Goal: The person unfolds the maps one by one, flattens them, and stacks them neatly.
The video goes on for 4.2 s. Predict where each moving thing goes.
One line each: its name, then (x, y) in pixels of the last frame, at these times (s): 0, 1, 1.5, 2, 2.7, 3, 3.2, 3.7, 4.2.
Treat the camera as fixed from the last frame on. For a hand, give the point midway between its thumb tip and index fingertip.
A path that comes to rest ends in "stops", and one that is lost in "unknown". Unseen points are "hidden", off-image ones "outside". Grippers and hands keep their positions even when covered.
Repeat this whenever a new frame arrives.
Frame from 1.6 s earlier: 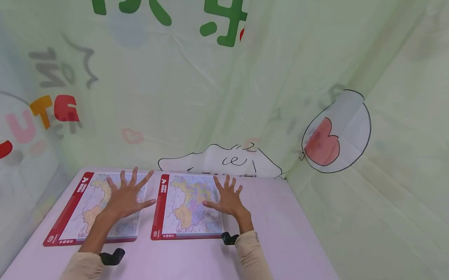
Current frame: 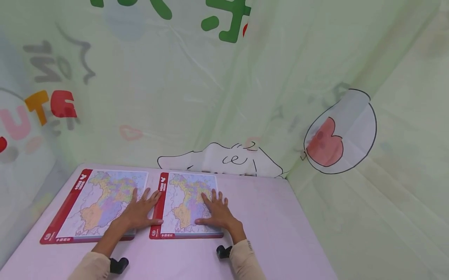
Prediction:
red-edged folding map of China: (188, 205) (190, 203) (190, 204) (191, 203) (195, 201) (198, 197) (198, 196) (192, 198) (188, 199)
left hand: (173, 207) (174, 199) (168, 189) (170, 191) (169, 189) (152, 183) (143, 182) (128, 182) (120, 181)
right hand: (210, 207) (214, 206) (215, 204) (216, 206) (228, 206) (242, 205) (251, 206) (260, 207) (263, 208)

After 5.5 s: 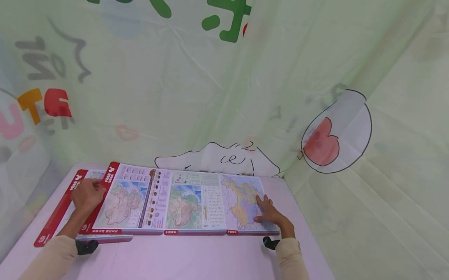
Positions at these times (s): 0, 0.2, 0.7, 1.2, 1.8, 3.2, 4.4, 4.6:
red-edged folding map of China: (70, 207) (70, 207) (87, 204) (87, 209) (96, 237) (84, 248) (90, 260) (116, 237)
left hand: (113, 184) (111, 184) (87, 199) (89, 208) (86, 226) (60, 242) unknown
right hand: (266, 207) (266, 204) (191, 200) (169, 211) (169, 211) (152, 240) (167, 242) (182, 223)

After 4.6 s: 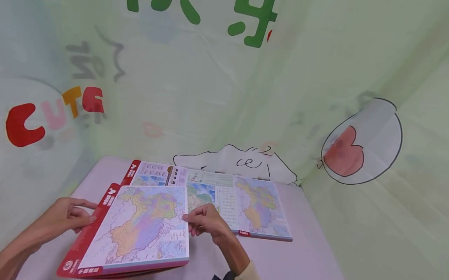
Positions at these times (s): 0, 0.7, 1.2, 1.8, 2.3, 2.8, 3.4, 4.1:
red-edged folding map of China: (133, 226) (187, 196) (191, 197) (191, 197) (192, 193) (199, 192) (197, 195) (199, 197)
left hand: (108, 210) (171, 185) (174, 189) (173, 188) (163, 185) (143, 184) (135, 183) (135, 185)
right hand: (194, 220) (229, 198) (232, 196) (233, 197) (244, 195) (267, 198) (287, 203) (297, 204)

